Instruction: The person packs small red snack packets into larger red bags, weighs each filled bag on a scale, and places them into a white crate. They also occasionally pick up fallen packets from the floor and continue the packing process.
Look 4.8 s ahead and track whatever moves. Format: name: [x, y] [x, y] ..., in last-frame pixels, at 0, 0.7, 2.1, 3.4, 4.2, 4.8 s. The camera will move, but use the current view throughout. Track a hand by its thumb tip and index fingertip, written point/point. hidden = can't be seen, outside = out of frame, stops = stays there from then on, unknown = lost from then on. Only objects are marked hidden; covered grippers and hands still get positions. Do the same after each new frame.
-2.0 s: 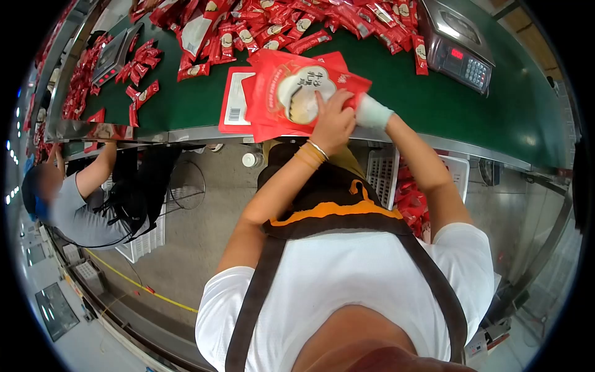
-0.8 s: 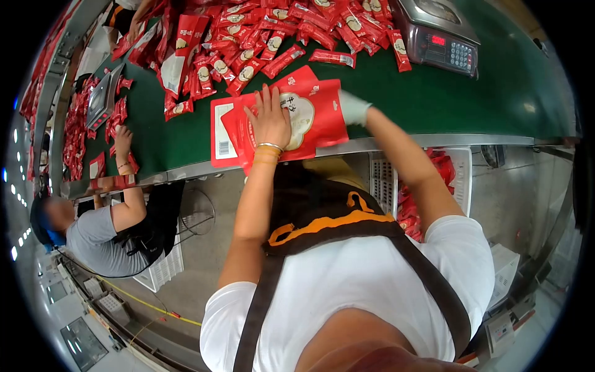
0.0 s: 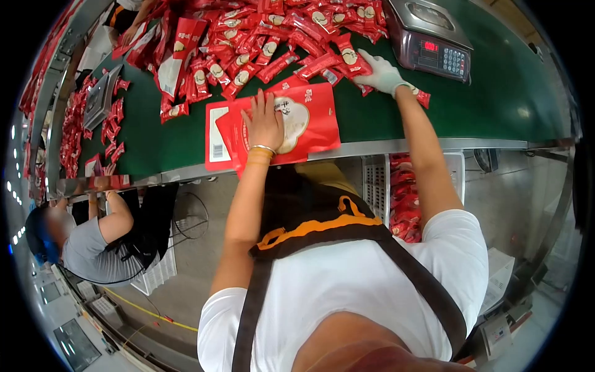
small red snack packet: [349, 56] [341, 76] [354, 113] hidden hidden hidden
small bunch of red snack packets: hidden [361, 67] [353, 70] [348, 62] hidden hidden
right hand: [361, 76]/[366, 47] [372, 73]/[371, 48] [367, 122]/[362, 100] [362, 67]/[358, 50] [310, 115]/[300, 108] [367, 61]/[370, 50]

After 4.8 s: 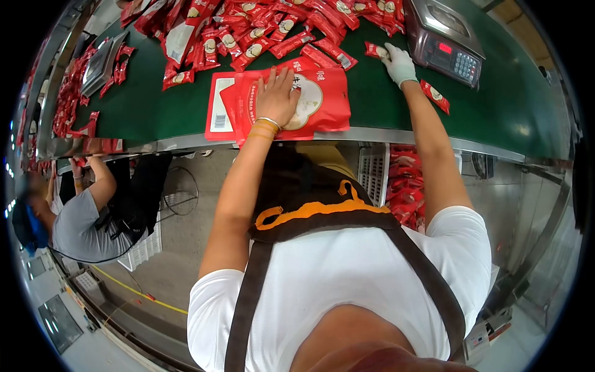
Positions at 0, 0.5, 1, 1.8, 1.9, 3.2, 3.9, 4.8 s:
large red snack bag with flower-shaped label: [301, 100] [297, 103] [288, 103] [353, 48] [416, 17] [466, 38] [498, 184] [431, 233]
second large red snack bag with flower-shaped label: [267, 100] [267, 100] [267, 100] [267, 100] [280, 100] stops
small red snack packet: [434, 96] [434, 96] [434, 96] [434, 96] [434, 96] [386, 57] hidden hidden
left hand: [297, 87]/[289, 67] [297, 88]/[291, 67] [303, 90]/[298, 69] [321, 68]/[310, 42] [303, 102]/[293, 80] [301, 117]/[290, 95] stops
right hand: [382, 53]/[387, 43] [321, 94]/[315, 82] unknown

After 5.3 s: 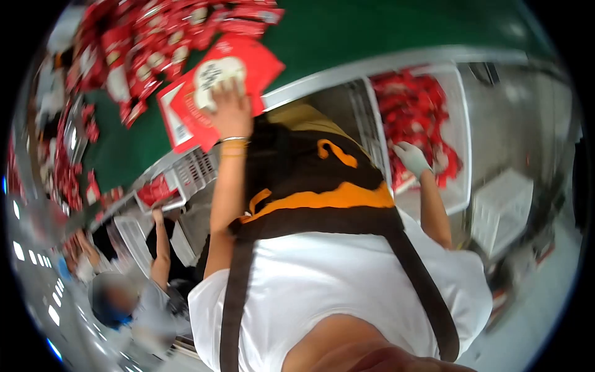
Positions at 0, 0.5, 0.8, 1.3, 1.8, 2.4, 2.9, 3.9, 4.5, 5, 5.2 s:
second large red snack bag with flower-shaped label: [225, 86] [215, 90] [213, 96] [216, 85] [207, 102] [193, 117] [195, 112] [184, 117] [240, 91] [244, 91] [232, 88]
large red bag with white barcode panel: [197, 110] [197, 110] [197, 110] [201, 102] [216, 99] [201, 111] stops
pair of small red snack packets: [249, 20] [242, 22] [260, 22] [301, 21] [287, 28] [316, 9] [318, 12] [256, 80] hidden hidden hidden
left hand: [246, 95]/[233, 76] [252, 104]/[240, 84] [243, 124]/[222, 94] [184, 110]/[152, 108] [181, 128]/[148, 119] [239, 106]/[229, 91] [223, 83]/[211, 77] [214, 94]/[212, 93] [216, 72]/[214, 62] [222, 69]/[222, 69] [205, 68]/[204, 68]
right hand: [393, 147]/[393, 143] [240, 38]/[238, 8] [255, 37]/[250, 17] [289, 40]/[292, 19] [278, 46]/[277, 24] [311, 17]/outside [317, 32]/[303, 7] [241, 98]/[215, 96] [240, 92]/[223, 86] [242, 88]/[230, 83] [239, 92]/[230, 88]

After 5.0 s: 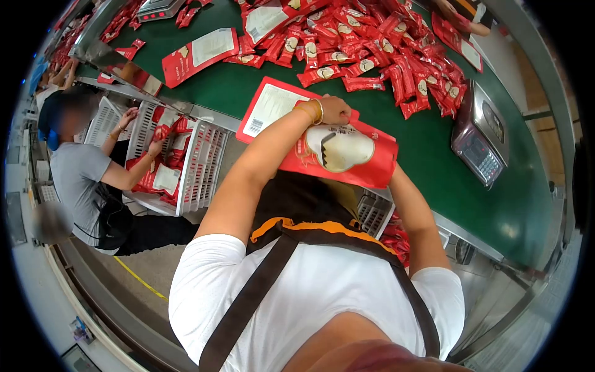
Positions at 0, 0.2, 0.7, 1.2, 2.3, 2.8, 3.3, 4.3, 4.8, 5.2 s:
second large red snack bag with flower-shaped label: [342, 149] [341, 139] [332, 134] stops
small bunch of red snack packets: hidden hidden hidden hidden [421, 109] [408, 101] [398, 79] hidden hidden hidden
left hand: [347, 120]/[344, 119] [344, 108]/[341, 106] [328, 116]/[328, 92] [330, 116]/[329, 92] [339, 118]/[339, 92] [337, 120]/[335, 99] [335, 117]/[335, 97] [337, 118]/[343, 95] [342, 123]/[346, 100] [341, 124]/[344, 103]
right hand: [345, 146]/[341, 134] [340, 146]/[336, 136] [339, 145]/[335, 137] [420, 84]/[433, 73] [338, 144]/[336, 134] [408, 98]/[421, 97] [392, 88]/[398, 71] [345, 135]/[340, 122] [362, 141]/[357, 133] [408, 88]/[414, 83]

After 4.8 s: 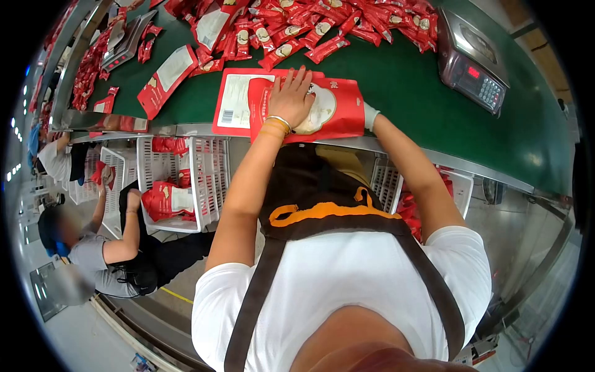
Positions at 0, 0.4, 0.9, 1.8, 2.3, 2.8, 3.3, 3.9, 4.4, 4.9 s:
second large red snack bag with flower-shaped label: [309, 110] [307, 106] [308, 105] [303, 105] [306, 110] [302, 109] [310, 106] [462, 45] [487, 62] [487, 62]
small red snack packet: hidden hidden [411, 27] [344, 93] hidden hidden hidden hidden hidden hidden
left hand: [312, 93]/[308, 69] [311, 94]/[308, 73] [312, 98]/[308, 77] [309, 91]/[304, 69] [309, 95]/[306, 74] [315, 92]/[311, 77] [328, 76]/[326, 69] [335, 120]/[329, 104] stops
right hand: [337, 104]/[330, 97] [372, 36]/[378, 29] [406, 39]/[417, 34] [344, 103]/[340, 97] [327, 118]/[316, 100] [307, 117]/[299, 99] [370, 88]/[369, 80] [483, 67]/[477, 62] [489, 110]/[473, 103] [457, 123]/[452, 122]

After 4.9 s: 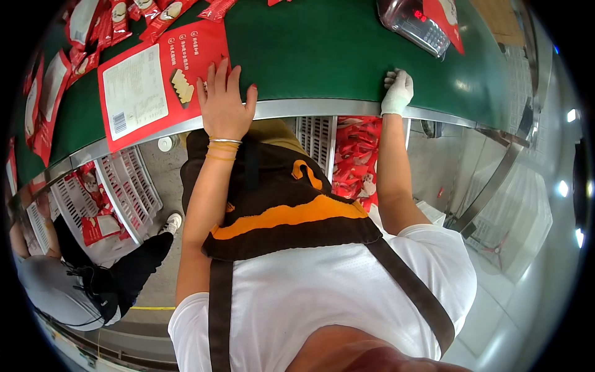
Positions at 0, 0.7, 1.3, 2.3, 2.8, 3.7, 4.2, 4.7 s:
second large red snack bag with flower-shaped label: [446, 14] [474, 51] [380, 212] hidden hidden hidden hidden hidden
left hand: [250, 83]/[235, 64] [247, 84]/[236, 66] [253, 85]/[242, 66] [230, 76]/[228, 43] [199, 96]/[192, 82] stops
right hand: [402, 69]/[395, 67] [484, 47]/[485, 47] [392, 210]/[389, 213] [379, 118]/[379, 112] [331, 81]/[328, 75] stops

